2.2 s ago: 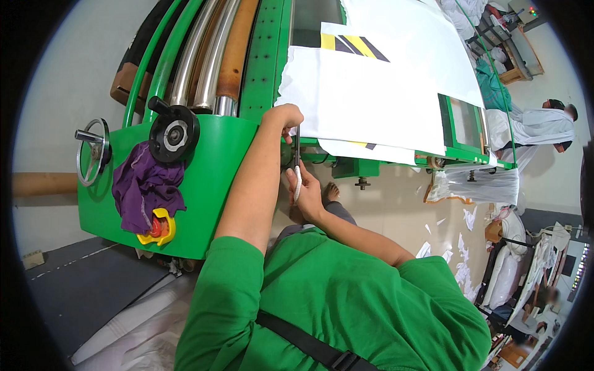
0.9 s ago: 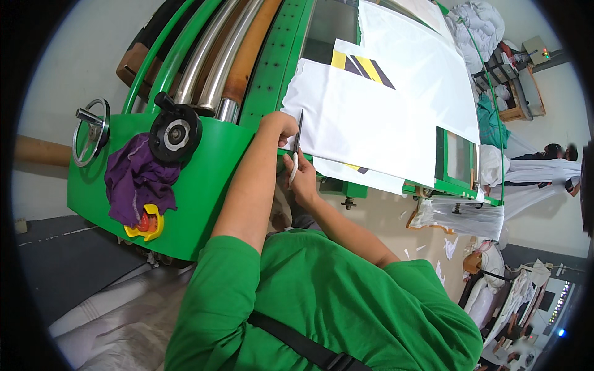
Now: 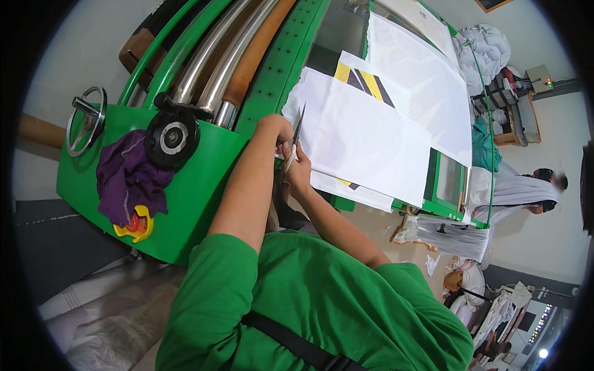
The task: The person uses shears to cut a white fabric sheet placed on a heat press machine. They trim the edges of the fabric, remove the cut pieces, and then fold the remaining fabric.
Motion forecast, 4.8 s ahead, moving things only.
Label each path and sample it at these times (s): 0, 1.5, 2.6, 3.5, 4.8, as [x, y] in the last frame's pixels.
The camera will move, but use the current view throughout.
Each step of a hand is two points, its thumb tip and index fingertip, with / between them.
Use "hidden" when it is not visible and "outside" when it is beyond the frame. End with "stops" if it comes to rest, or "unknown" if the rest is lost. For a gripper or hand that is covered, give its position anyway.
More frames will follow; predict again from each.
white-handled shears: [294, 144] [304, 114] [309, 95] [392, 169] [449, 199]
white fabric sheet: [362, 137] [364, 132] [362, 131] [359, 134] [357, 150]
narrow white fabric strip: [294, 98] [295, 101] [295, 104] [261, 134] hidden
left hand: [282, 144]/[279, 149] [286, 145]/[285, 143] [286, 145]/[286, 150] [285, 131]/[288, 120] [305, 99]/[302, 91]
right hand: [284, 144]/[292, 141] [299, 114]/[298, 121] [302, 96]/[306, 101] [390, 175]/[383, 171] [435, 212]/[444, 204]

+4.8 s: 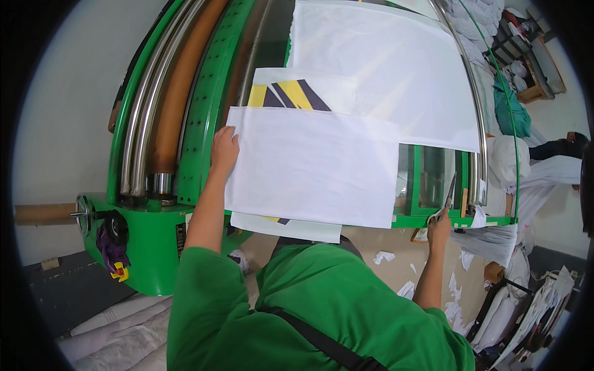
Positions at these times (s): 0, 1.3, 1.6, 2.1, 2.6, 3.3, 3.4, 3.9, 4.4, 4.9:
white fabric sheet: [313, 167] [305, 168] [305, 168] [309, 169] [309, 170] [307, 155] [308, 150] [308, 135] [307, 132] [312, 131]
left hand: [236, 136]/[233, 128] [223, 155]/[224, 152] [218, 164]/[219, 160] [222, 162]/[223, 157] [249, 119]/[252, 110] [256, 98]/[258, 94] [256, 93]/[257, 89] [262, 80]/[260, 75] [266, 79]/[263, 73] [265, 79]/[265, 73]
right hand: [435, 219]/[448, 207] [371, 131]/[372, 127] [369, 128]/[368, 123] [376, 160]/[378, 156] [350, 124]/[352, 117] [352, 106]/[356, 105] [352, 102]/[357, 101] [351, 85]/[355, 85] [357, 81]/[360, 81] [360, 98]/[372, 88]

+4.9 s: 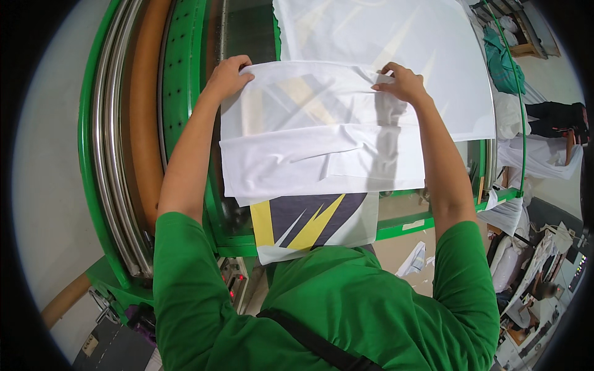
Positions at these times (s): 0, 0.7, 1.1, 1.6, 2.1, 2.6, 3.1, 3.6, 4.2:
white fabric sheet: [320, 130] [332, 127] [334, 125] [338, 126] [336, 125] [340, 192] [342, 185] [342, 164] [326, 157]
left hand: [251, 76]/[248, 68] [247, 77]/[247, 66] [243, 77]/[241, 67] [265, 173]/[256, 161] [262, 181]/[259, 179] [269, 266]/[267, 264] [284, 268]/[279, 260] [254, 218]/[249, 209] [249, 82]/[250, 76]
right hand: [375, 88]/[386, 73] [409, 93]/[421, 88] [418, 76]/[422, 72] [377, 171]/[379, 164] [386, 169]/[388, 167] [393, 252]/[395, 248] [378, 265]/[381, 252] [398, 224]/[401, 207] [366, 78]/[365, 73]

